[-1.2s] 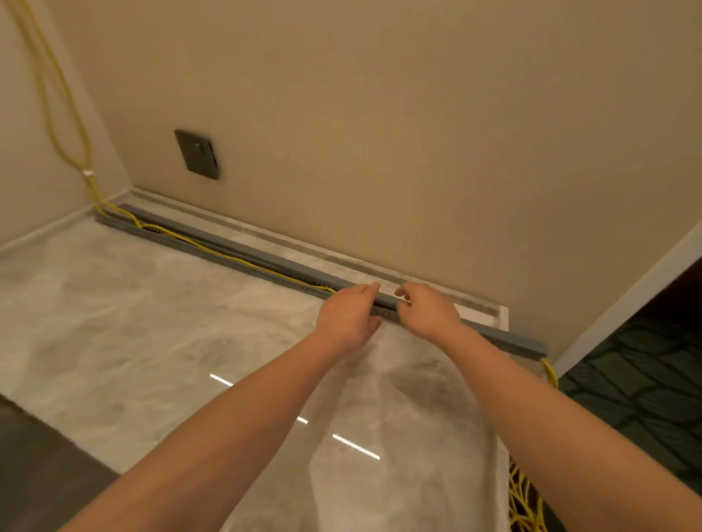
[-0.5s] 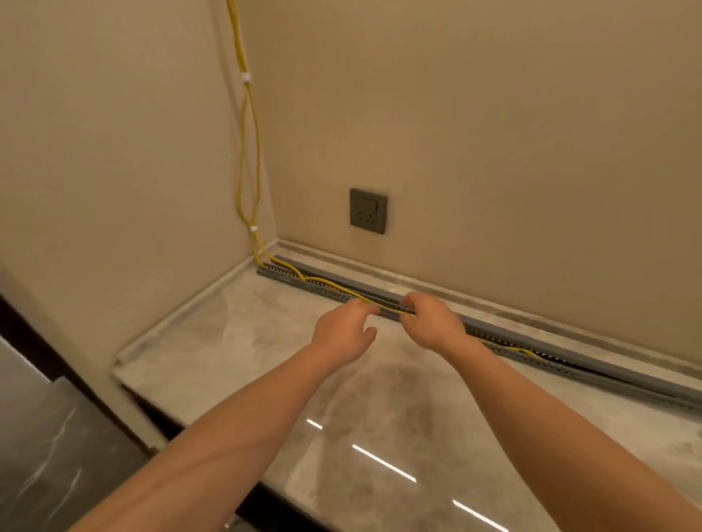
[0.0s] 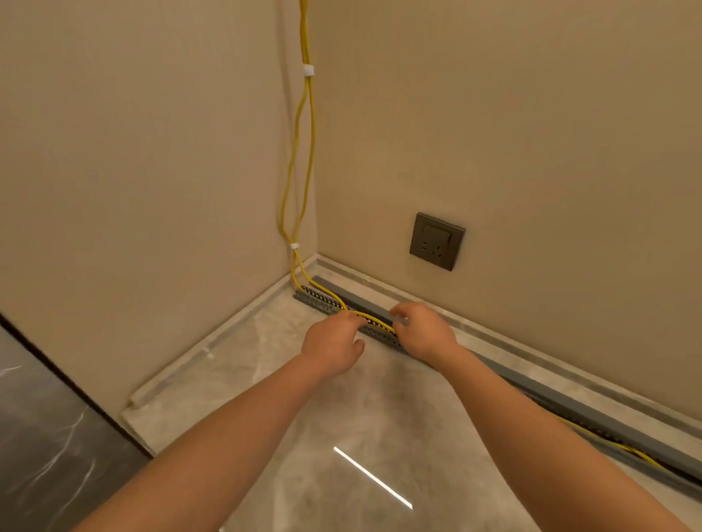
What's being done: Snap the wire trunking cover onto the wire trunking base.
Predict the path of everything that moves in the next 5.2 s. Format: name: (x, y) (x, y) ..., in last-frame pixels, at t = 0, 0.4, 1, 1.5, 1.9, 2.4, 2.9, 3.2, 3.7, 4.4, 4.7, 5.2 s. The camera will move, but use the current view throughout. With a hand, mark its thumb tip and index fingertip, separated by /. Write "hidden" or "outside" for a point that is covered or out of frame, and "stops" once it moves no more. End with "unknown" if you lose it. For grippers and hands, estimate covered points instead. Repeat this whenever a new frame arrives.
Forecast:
long gray trunking cover: (526, 384) (473, 356) (450, 347) (437, 343) (426, 335) (428, 344) (423, 345) (420, 343) (418, 347) (417, 343) (429, 344) (429, 341)
slotted gray trunking base: (532, 411) (498, 405) (494, 405) (481, 403) (478, 398) (502, 411) (489, 405) (482, 402) (502, 417) (483, 402) (515, 417) (493, 400)
yellow cable bundle: (302, 269) (291, 254) (288, 252) (284, 249) (293, 249) stops
left hand: (364, 336)/(367, 314) (331, 313)/(340, 287) (313, 299)/(323, 295) (307, 296)/(309, 289) (299, 293)/(301, 273) (303, 291)/(313, 276) (304, 289)/(306, 285) (310, 295)/(307, 286) (295, 303)/(299, 292) (301, 306)/(303, 291) (309, 303)/(312, 284) (307, 307)/(308, 292)
right hand: (397, 320)/(389, 312) (366, 310)/(356, 312) (349, 307)/(353, 298) (334, 290)/(338, 287) (335, 285)/(336, 288) (326, 293)/(329, 300) (320, 296)/(330, 297) (319, 297)/(327, 293) (317, 299)/(320, 293) (314, 295)/(324, 296) (314, 295)/(327, 303) (317, 293)/(325, 292)

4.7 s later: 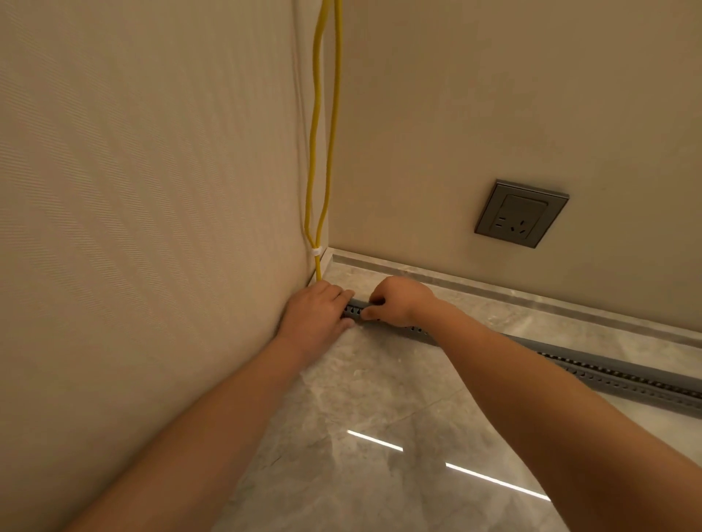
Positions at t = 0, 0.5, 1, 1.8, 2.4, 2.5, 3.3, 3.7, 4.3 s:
long gray trunking cover: (537, 347) (534, 342) (521, 336) (557, 355) (627, 387) (644, 392) (683, 399) (690, 385) (639, 339)
slotted gray trunking base: (559, 370) (531, 357) (519, 349) (562, 372) (623, 404) (641, 408) (682, 416) (690, 402) (636, 352)
left hand: (351, 320)/(348, 294) (346, 324)/(343, 305) (351, 318)/(345, 301) (346, 311)/(349, 305) (441, 348)/(443, 323) (466, 357)/(468, 330) (644, 400)/(632, 373) (627, 378)/(617, 359) (579, 331)/(578, 319)
right hand: (361, 311)/(379, 316) (364, 307)/(369, 301) (369, 310)/(368, 301) (415, 335)/(412, 321) (475, 361)/(462, 348) (507, 367)/(494, 347) outside outside outside/(695, 343)

